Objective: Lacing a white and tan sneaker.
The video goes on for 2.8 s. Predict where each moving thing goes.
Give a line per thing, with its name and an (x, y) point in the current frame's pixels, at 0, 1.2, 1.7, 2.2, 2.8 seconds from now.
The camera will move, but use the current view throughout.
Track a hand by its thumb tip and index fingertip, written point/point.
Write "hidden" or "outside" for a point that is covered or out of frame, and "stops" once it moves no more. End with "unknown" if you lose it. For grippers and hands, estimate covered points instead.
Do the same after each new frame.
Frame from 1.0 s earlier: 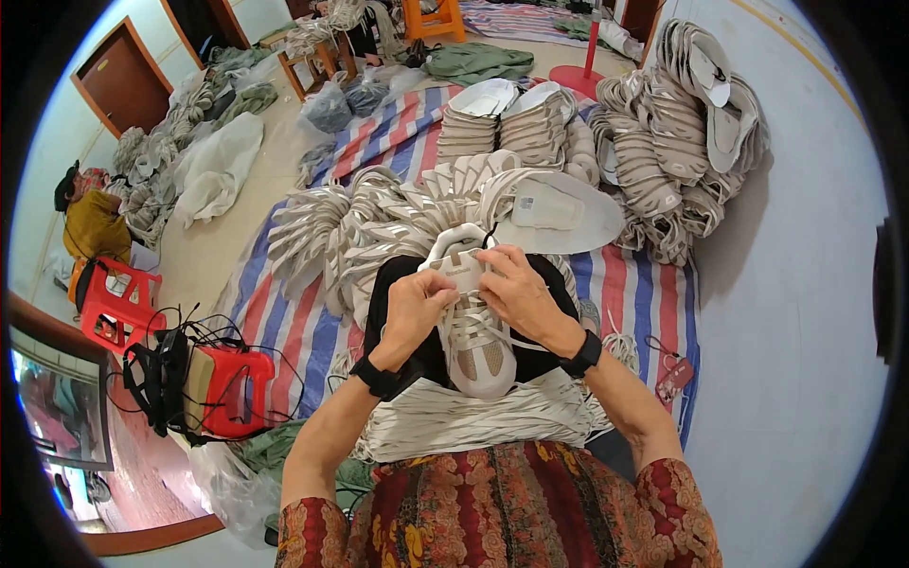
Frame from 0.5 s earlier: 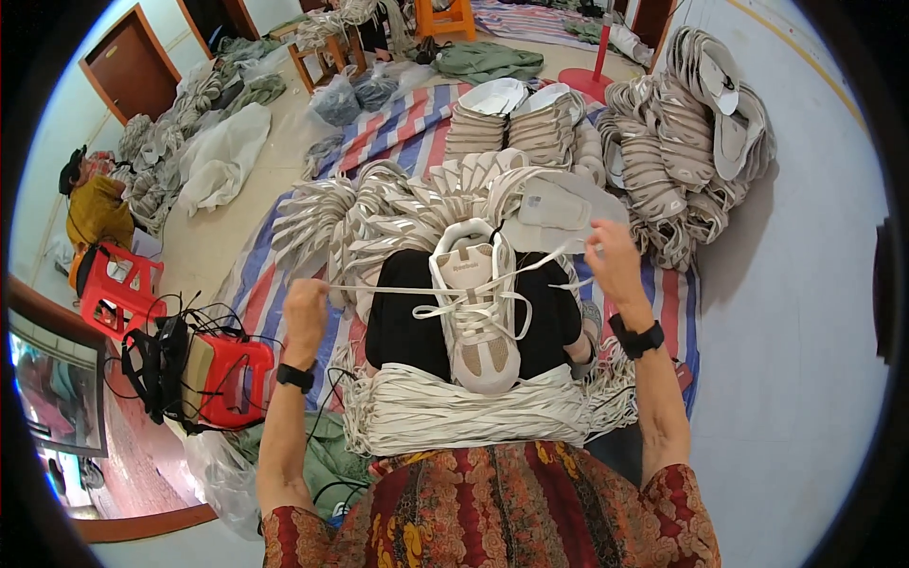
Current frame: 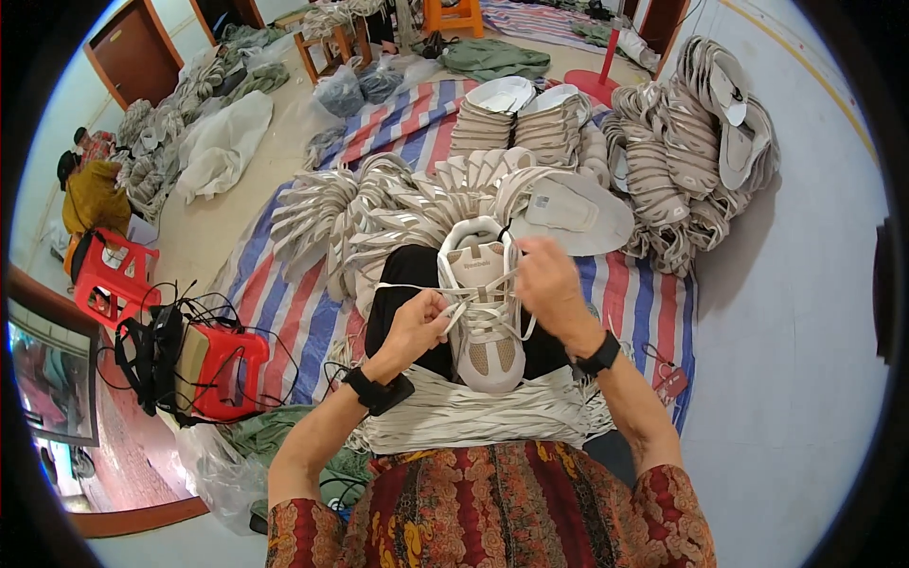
left hand: (448, 317)/(445, 313) (444, 333)/(452, 309) (431, 297)/(430, 277) (433, 288)/(427, 273) (307, 288)/(297, 269)
right hand: (520, 277)/(520, 265) (489, 280)/(494, 276) (567, 248)/(569, 240) (557, 355)/(555, 356) (508, 295)/(503, 275)

